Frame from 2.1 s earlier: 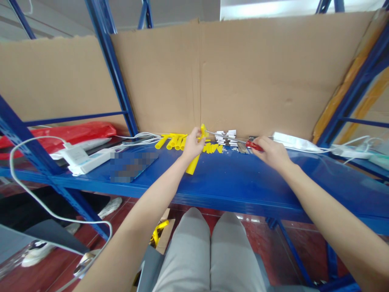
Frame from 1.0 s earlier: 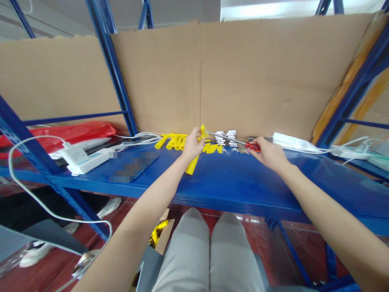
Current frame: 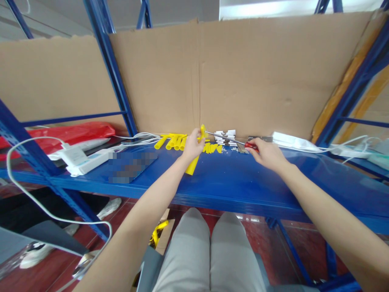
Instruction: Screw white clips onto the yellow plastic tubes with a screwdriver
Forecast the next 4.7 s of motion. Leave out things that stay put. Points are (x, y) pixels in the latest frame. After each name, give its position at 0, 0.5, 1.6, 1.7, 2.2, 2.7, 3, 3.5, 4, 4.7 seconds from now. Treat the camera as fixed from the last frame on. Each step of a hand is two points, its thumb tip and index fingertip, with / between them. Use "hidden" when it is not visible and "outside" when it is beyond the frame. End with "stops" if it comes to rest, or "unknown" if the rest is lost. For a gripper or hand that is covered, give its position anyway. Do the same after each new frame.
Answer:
yellow T-shaped plastic handle: (196, 154) (196, 154) (197, 154) (197, 155) (197, 155) (196, 155) (197, 157) (198, 157) (205, 155) (220, 147)
red-handled screwdriver: (243, 144) (243, 144) (242, 148) (243, 148) (242, 147) (247, 153) (246, 158) (240, 158) stops
left hand: (204, 138)/(204, 133) (204, 138)/(203, 133) (203, 140)/(204, 134) (203, 141)/(204, 134) (203, 141)/(204, 134) (201, 144)/(203, 137) (203, 148)/(202, 139) (206, 147)/(203, 139) (213, 148)/(211, 138) (225, 141)/(222, 143)
right hand: (247, 147)/(248, 144) (247, 147)/(248, 145) (242, 153)/(247, 152) (245, 151)/(248, 151) (244, 151)/(244, 151) (250, 156)/(252, 159) (249, 160)/(251, 162) (244, 160)/(243, 161) (232, 152)/(232, 150) (227, 132)/(226, 132)

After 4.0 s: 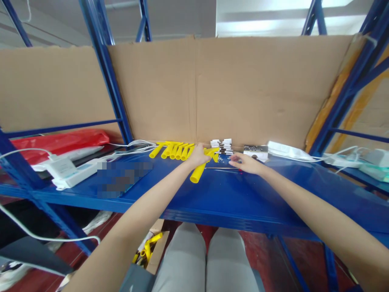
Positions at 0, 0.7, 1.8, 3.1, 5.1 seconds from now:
yellow T-shaped plastic handle: (201, 165) (217, 157) (209, 155) hidden (213, 146)
black and white packaging card: (255, 152) (255, 152) (254, 150) (214, 149) (214, 143)
left hand: (209, 158)/(207, 147) (221, 151)/(219, 153) (208, 151)/(210, 152) unknown
right hand: (228, 162)/(228, 160) (223, 142)/(222, 142) (261, 147)/(262, 148) (221, 144)/(224, 148) (216, 150)/(216, 144)

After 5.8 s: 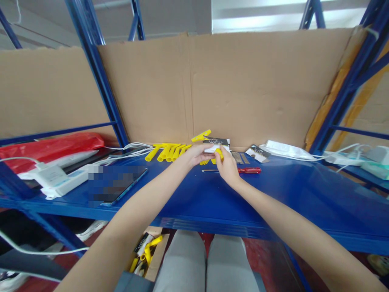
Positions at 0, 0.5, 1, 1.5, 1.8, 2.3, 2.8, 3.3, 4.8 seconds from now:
yellow T-shaped plastic handle: (212, 148) (214, 148) (213, 152) (214, 153) (210, 152) (209, 152) (230, 160) (299, 149) (323, 175)
black and white packaging card: (216, 146) (216, 146) (213, 149) (212, 150) (204, 144) (199, 142) (216, 140) (279, 130) (310, 160)
left hand: (213, 146)/(216, 143) (215, 146)/(215, 144) (215, 151)/(214, 151) (215, 151)/(213, 151) (205, 146)/(202, 145) (198, 140)/(195, 139) (215, 139)/(214, 136) (249, 145)/(244, 142) (197, 160)/(192, 155)
right hand: (216, 152)/(216, 145) (216, 154)/(216, 145) (215, 158)/(214, 150) (216, 156)/(216, 151) (216, 156)/(216, 150) (212, 159)/(209, 151) (222, 155)/(215, 147) (281, 143)/(280, 146) (311, 163)/(315, 164)

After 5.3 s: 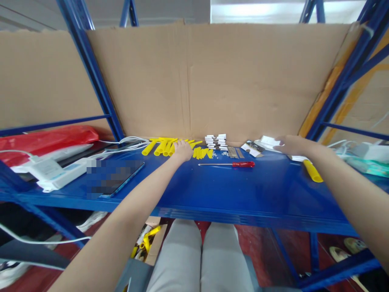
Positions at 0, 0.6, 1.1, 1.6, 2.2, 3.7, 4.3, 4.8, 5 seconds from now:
red-handled screwdriver: (228, 165) (228, 165) (228, 165) (228, 165) (243, 165) (246, 165) stops
yellow T-shaped plastic handle: (185, 149) (181, 150) (193, 162) (190, 169) (187, 176) (187, 170) (189, 166) stops
flat metal blade: hidden hidden hidden hidden (240, 153) (244, 152) (214, 157) (210, 159) (210, 159)
left hand: (191, 149)/(188, 144) (190, 149)/(186, 145) (200, 166)/(199, 157) unknown
right hand: (273, 146)/(273, 144) (226, 149)/(225, 152) (211, 150)/(210, 148) (222, 159)/(220, 160) (247, 166)/(246, 167) (244, 154)/(246, 152) (215, 162)/(219, 160) (211, 164)/(213, 164) (210, 167)/(213, 166)

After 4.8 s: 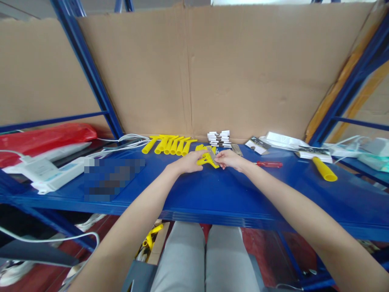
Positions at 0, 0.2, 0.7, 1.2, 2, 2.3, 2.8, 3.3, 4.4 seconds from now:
yellow T-shaped plastic handle: (192, 165) (192, 166) (194, 169) (195, 168) (189, 166) stops
flat metal blade: (213, 157) (213, 157) (217, 162) (220, 164) (212, 161) (206, 163) stops
left hand: (200, 166)/(210, 152) (200, 167)/(211, 156) (204, 169)/(216, 161) (207, 169)/(220, 162) (199, 166)/(212, 161) (196, 168)/(206, 165) (198, 168)/(209, 168) stops
right hand: (214, 162)/(217, 162) (214, 165)/(217, 164) (214, 159)/(216, 159) (213, 154)/(217, 156) (215, 152)/(217, 154) (218, 152)/(216, 155) (211, 153)/(212, 149) (209, 153)/(207, 151) (211, 149)/(213, 151)

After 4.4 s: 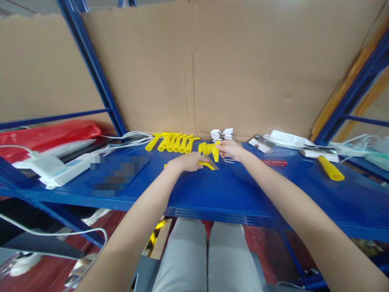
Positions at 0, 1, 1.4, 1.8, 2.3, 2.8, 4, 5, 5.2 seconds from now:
yellow T-shaped plastic handle: (190, 165) (189, 165) (189, 165) (194, 162) (193, 161) (194, 163) (195, 163) (189, 161) (187, 156)
small yellow clamp plate: (216, 153) (210, 162) (211, 163) (217, 158) (215, 157) (216, 159) (217, 160) (215, 155) (213, 145)
left hand: (202, 166)/(214, 165) (202, 167)/(207, 157) (202, 166)/(208, 161) (206, 161)/(212, 157) (205, 160)/(212, 156) (206, 162)/(213, 157) (207, 163)/(215, 161) (204, 157)/(212, 151) (203, 148)/(210, 142)
right hand: (214, 147)/(216, 148) (204, 156)/(205, 158) (206, 157)/(204, 154) (213, 154)/(216, 155) (230, 145)/(229, 147) (224, 154)/(223, 155) (218, 152)/(213, 156) (214, 151)/(211, 151) (222, 141)/(221, 145)

